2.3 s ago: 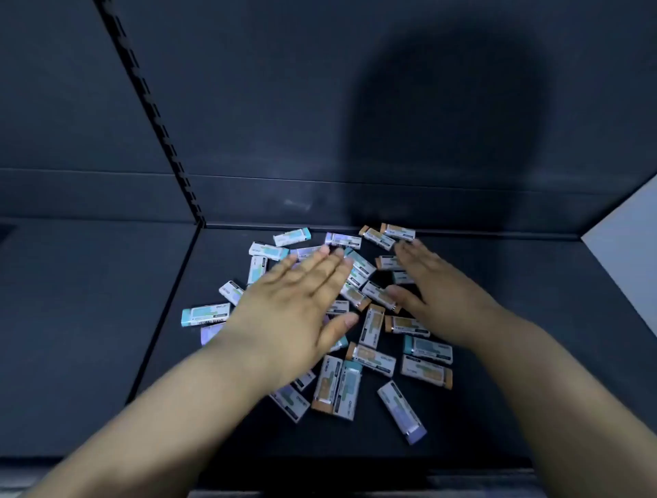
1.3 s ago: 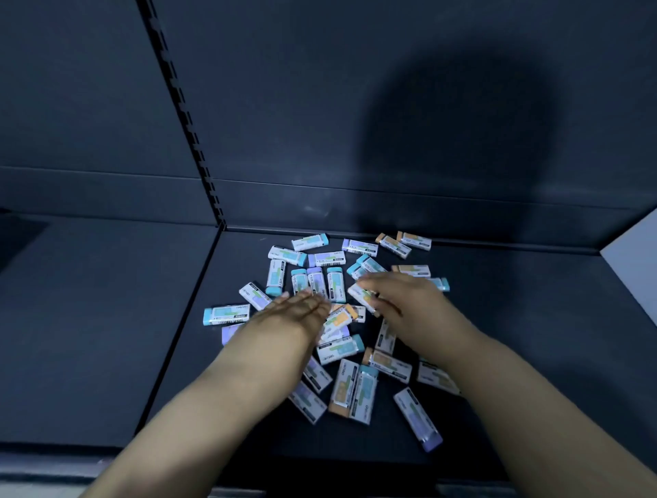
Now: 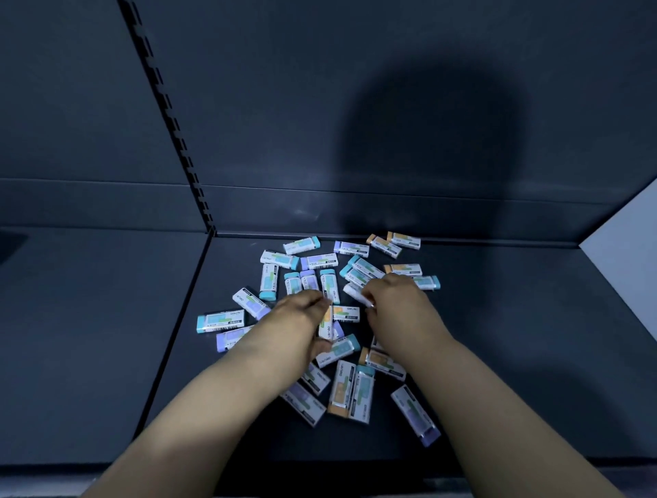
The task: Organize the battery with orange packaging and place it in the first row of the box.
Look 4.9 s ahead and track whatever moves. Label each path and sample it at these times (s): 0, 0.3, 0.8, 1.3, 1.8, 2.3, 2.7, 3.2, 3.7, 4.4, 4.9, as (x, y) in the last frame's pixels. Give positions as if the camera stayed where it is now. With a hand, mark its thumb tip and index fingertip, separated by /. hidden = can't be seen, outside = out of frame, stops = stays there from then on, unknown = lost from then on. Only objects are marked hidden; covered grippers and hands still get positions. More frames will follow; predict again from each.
orange-ended white battery pack: (325, 322) (323, 323) (318, 324) (326, 333) (262, 323) (43, 342) outside outside outside outside outside
orange-ended white battery pack: (357, 295) (361, 293) (340, 329) (348, 331) (280, 321) outside outside outside outside outside outside
left hand: (336, 330)/(337, 279) (339, 332)/(335, 276) (329, 344)/(323, 282) (341, 349)/(336, 293) (270, 339)/(269, 280) (9, 389)/(28, 317) outside outside outside outside outside
right hand: (376, 301)/(367, 289) (375, 278)/(358, 275) (333, 355)/(326, 298) (337, 365)/(330, 308) (271, 355)/(265, 285) outside/(22, 294) outside outside outside outside outside

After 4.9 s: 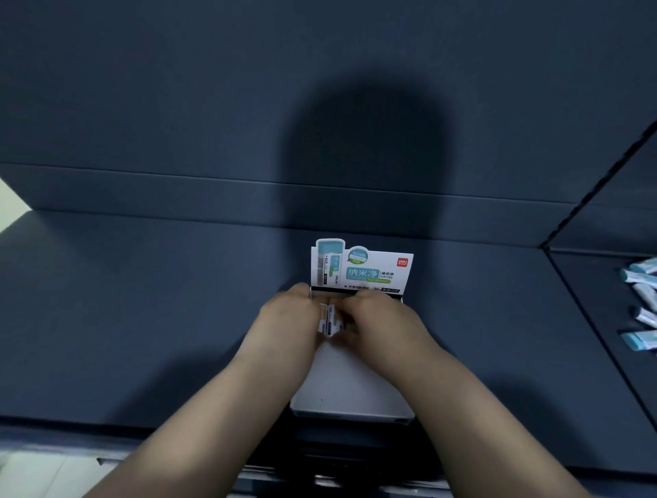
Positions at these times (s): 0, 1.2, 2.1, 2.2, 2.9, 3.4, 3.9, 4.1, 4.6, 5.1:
orange-ended white battery pack: (323, 318) (325, 318) (343, 325) stops
left hand: (320, 311)/(318, 307) (326, 321)/(318, 302) (642, 359)/(613, 327) outside/(632, 338) outside outside outside outside outside outside
right hand: (331, 323)/(327, 305) (333, 325)/(336, 304) outside/(647, 345) outside outside outside outside outside outside outside

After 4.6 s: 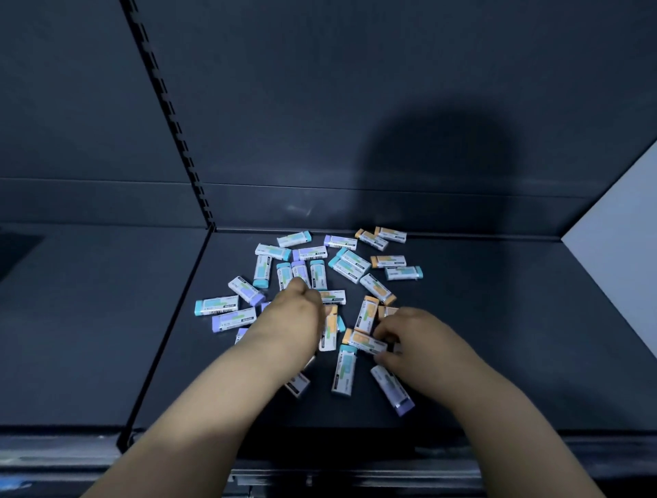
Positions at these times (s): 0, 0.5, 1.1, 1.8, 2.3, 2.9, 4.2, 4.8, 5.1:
orange-ended white battery pack: (328, 328) (329, 338) (332, 339) (330, 333) (254, 313) (4, 336) outside outside outside
orange-ended white battery pack: (364, 342) (358, 315) (351, 324) (356, 318) (283, 314) (20, 337) outside outside outside
left hand: (324, 303)/(316, 308) (333, 312)/(326, 290) (340, 357)/(346, 296) (342, 345)/(343, 291) (250, 363)/(246, 304) (21, 385)/(37, 319) outside outside outside
right hand: (369, 347)/(368, 331) (368, 313)/(368, 318) (346, 335)/(344, 293) (348, 339)/(341, 293) (270, 343)/(271, 280) (5, 373)/(36, 294) outside outside outside

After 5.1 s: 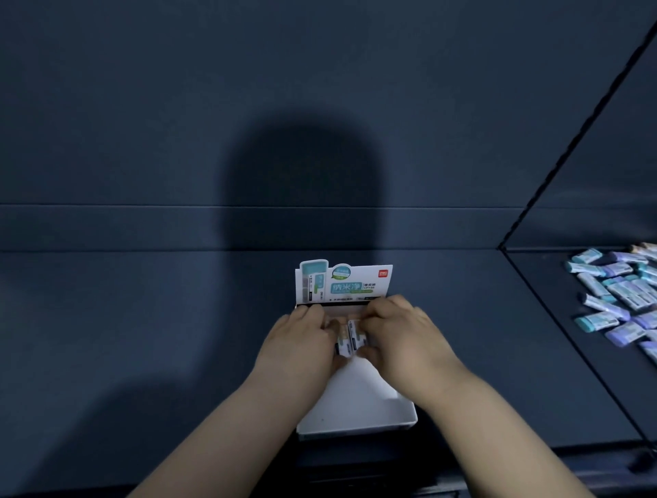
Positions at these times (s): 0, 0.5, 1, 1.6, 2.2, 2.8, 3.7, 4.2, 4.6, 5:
left hand: (353, 336)/(346, 310) (350, 334)/(347, 314) (416, 361)/(395, 340) outside/(640, 328) outside/(648, 345) outside outside outside outside outside
right hand: (350, 342)/(352, 323) (355, 344)/(359, 332) (422, 343)/(416, 304) outside outside outside outside outside outside outside

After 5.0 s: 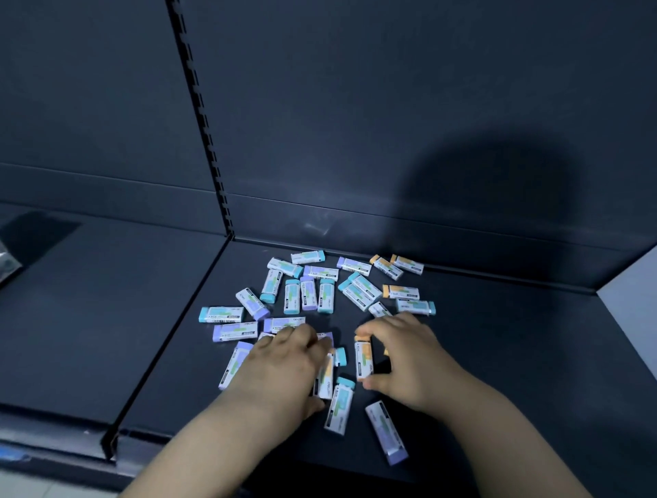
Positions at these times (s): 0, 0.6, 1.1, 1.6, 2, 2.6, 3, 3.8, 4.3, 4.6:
orange-ended white battery pack: (324, 375) (316, 364) (187, 330) (69, 337) (5, 323) outside outside hidden hidden hidden
orange-ended white battery pack: (363, 358) (357, 352) (216, 332) (52, 333) outside outside outside outside outside outside
left hand: (335, 383)/(341, 317) (333, 380)/(333, 313) (167, 378)/(176, 320) (30, 385)/(54, 323) outside outside outside outside outside outside
right hand: (353, 375)/(348, 320) (342, 369)/(341, 312) (195, 351)/(206, 296) (21, 358)/(57, 292) outside outside outside outside outside outside

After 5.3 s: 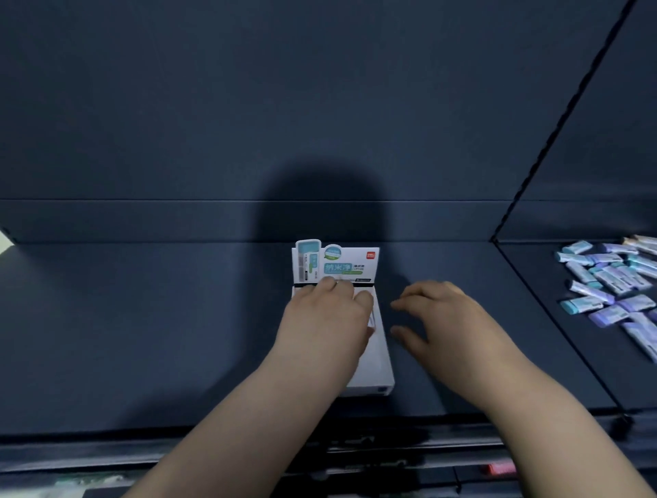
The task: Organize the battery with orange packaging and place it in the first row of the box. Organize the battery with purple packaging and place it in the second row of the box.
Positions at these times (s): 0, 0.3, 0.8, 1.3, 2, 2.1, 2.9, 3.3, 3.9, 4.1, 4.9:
orange-ended white battery pack: (373, 313) (378, 313) (387, 314) (387, 314) hidden hidden hidden hidden hidden hidden hidden
left hand: (380, 308)/(373, 279) (461, 325)/(447, 297) (644, 338)/(610, 298) outside outside outside outside outside outside outside outside
right hand: (388, 320)/(384, 293) (464, 324)/(456, 292) (647, 354)/(619, 316) outside outside outside outside outside outside outside outside

